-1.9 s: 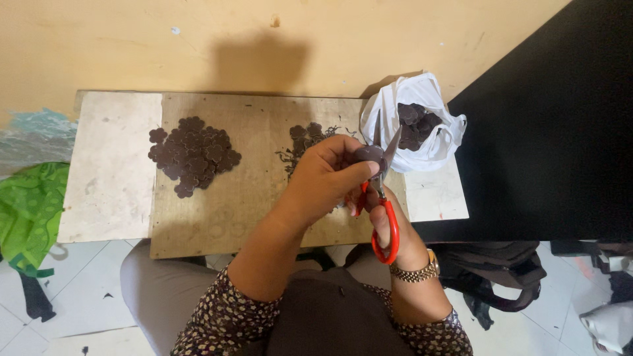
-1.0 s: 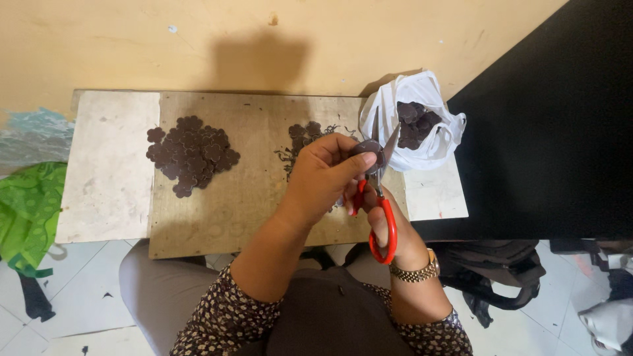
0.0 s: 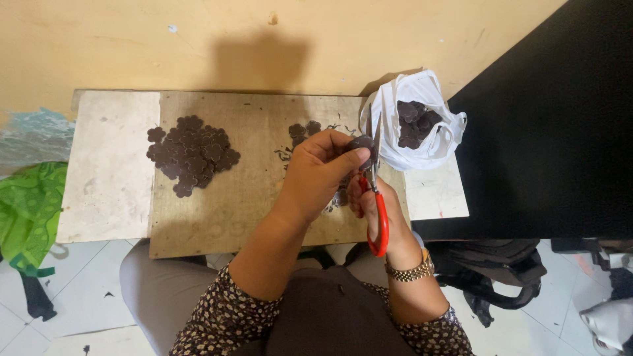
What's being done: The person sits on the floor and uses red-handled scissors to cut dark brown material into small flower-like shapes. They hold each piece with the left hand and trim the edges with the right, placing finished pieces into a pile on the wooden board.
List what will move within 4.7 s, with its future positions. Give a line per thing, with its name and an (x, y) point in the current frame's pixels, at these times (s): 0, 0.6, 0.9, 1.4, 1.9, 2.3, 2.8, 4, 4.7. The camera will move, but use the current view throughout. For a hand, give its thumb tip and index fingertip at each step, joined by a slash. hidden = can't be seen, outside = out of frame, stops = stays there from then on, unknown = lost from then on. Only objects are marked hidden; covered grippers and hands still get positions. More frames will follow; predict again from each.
dark brown flower-shaped piece: (361, 148) (355, 147) (351, 144) (346, 144) (344, 144) (343, 144) (342, 140) (344, 142) (351, 137)
left hand: (361, 152)/(359, 151) (355, 144)/(357, 144) (351, 144)/(351, 143) (352, 146)/(351, 149) (350, 145)/(351, 147) (350, 145)/(349, 148) (348, 145)/(346, 145) (350, 148)/(349, 149) (354, 148)/(351, 139)

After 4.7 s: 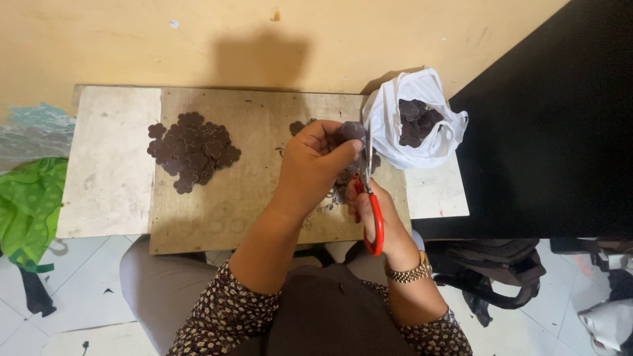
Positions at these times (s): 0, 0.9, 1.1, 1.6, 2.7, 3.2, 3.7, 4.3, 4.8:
red-handled scissors: (366, 179) (369, 178) (368, 178) (367, 179) (368, 183) (370, 184) (369, 184) (376, 188) (376, 190)
dark brown flower-shaped piece: (352, 133) (353, 135) (351, 135) (350, 135) (361, 145) (360, 145) (357, 146) (367, 154) (367, 153)
left hand: (355, 145)/(353, 136) (355, 145)/(352, 136) (353, 145)/(350, 134) (351, 142)/(348, 136) (359, 154)/(355, 150) (358, 153)/(356, 150) (360, 154)/(356, 152) (364, 164)/(362, 165) (363, 157)/(363, 158)
right hand: (364, 196)/(349, 198) (366, 197)/(355, 201) (366, 198)/(355, 201) (363, 198)/(354, 203) (372, 209)/(344, 199) (375, 213)/(343, 187) (371, 212)/(352, 202) (378, 216)/(346, 184) (378, 217)/(347, 182)

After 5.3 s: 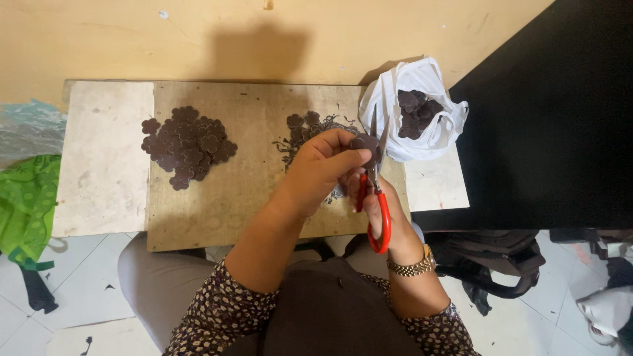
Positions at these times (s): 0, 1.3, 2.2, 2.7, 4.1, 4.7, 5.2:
red-handled scissors: (375, 178) (372, 173) (378, 165) (357, 174) (334, 192) (333, 192) (340, 193)
dark brown flower-shaped piece: (365, 146) (357, 142) (347, 171) (330, 181) (317, 201) stops
left hand: (363, 153)/(362, 154) (356, 146)/(354, 144) (351, 177)/(350, 171) (321, 187)/(319, 175) (264, 194)/(233, 173) stops
right hand: (374, 200)/(347, 182) (369, 186)/(357, 196) (354, 178)/(355, 177) (336, 187)/(339, 188) (319, 203)/(322, 202) (317, 203)/(319, 201) (322, 203)/(325, 204)

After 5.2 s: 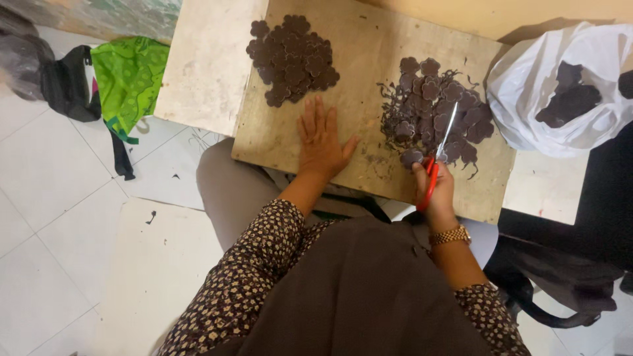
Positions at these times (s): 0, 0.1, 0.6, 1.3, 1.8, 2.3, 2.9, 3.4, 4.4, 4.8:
red-handled scissors: (437, 157) (436, 156) (436, 151) (452, 147) (564, 115) (520, 139) (509, 152) (508, 155) (503, 154) (502, 154)
dark brown flower-shaped piece: (411, 158) (411, 158) (411, 152) (423, 145) (501, 98) (528, 76) (521, 94) (522, 98) (507, 95) (503, 93)
left hand: (360, 134)/(332, 101) (363, 132)/(333, 98) (366, 127)/(337, 92) (367, 128)/(355, 98) (496, 101)/(501, 102) (522, 87)/(521, 80) (519, 101)/(506, 103) (518, 105)/(504, 108) (509, 104)/(497, 104) (504, 100)/(494, 101)
right hand: (414, 161)/(416, 164) (413, 159)/(415, 161) (410, 149)/(413, 150) (426, 149)/(425, 151) (519, 121)/(504, 130) (475, 158)/(473, 137) (495, 171)/(460, 147) (501, 180)/(462, 147) (508, 171)/(461, 169) (503, 172)/(464, 171)

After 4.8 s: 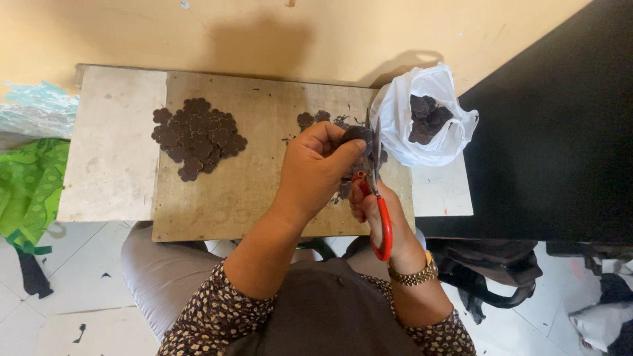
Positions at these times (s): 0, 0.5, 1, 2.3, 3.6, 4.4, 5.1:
dark brown flower-shaped piece: (357, 138) (356, 138) (357, 136) (351, 146) (360, 149) stops
left hand: (359, 143)/(354, 145) (357, 146)/(353, 143) (359, 147)/(351, 136) (351, 159)/(342, 136) (358, 158)/(351, 149) (362, 155)/(359, 162) (361, 157)/(356, 159)
right hand: (373, 198)/(357, 202) (370, 200)/(356, 202) (370, 200)/(357, 202) (363, 206)/(356, 210) (372, 211)/(346, 200) (380, 213)/(347, 181) (372, 216)/(352, 198)

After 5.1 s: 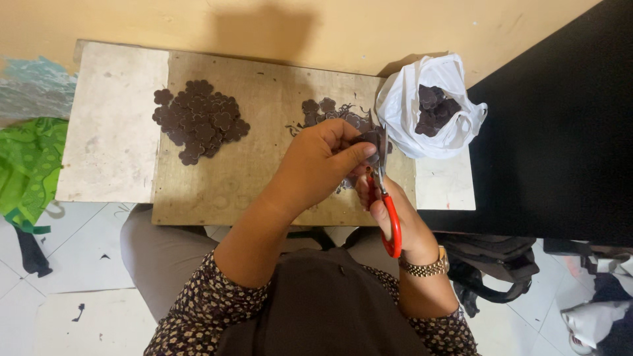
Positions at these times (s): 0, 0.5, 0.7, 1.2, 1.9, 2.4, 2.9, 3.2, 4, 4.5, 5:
dark brown flower-shaped piece: (370, 144) (376, 148) (377, 151) (377, 150) (379, 148) (376, 149) (374, 147) (370, 145) (361, 141) (358, 138) (363, 138)
left hand: (370, 148)/(365, 150) (376, 150)/(373, 150) (376, 156)/(373, 157) (378, 153)/(376, 154) (380, 149)/(376, 153) (373, 150)/(371, 156) (373, 147)/(372, 148) (370, 147)/(372, 144) (361, 139)/(365, 141) stops
right hand: (380, 208)/(358, 190) (386, 210)/(354, 181) (390, 211)/(355, 184) (391, 206)/(355, 187) (381, 189)/(356, 169) (385, 200)/(355, 178) (381, 188)/(356, 179) (379, 186)/(357, 187) (376, 185)/(365, 195) (382, 190)/(360, 189) (378, 198)/(351, 189)

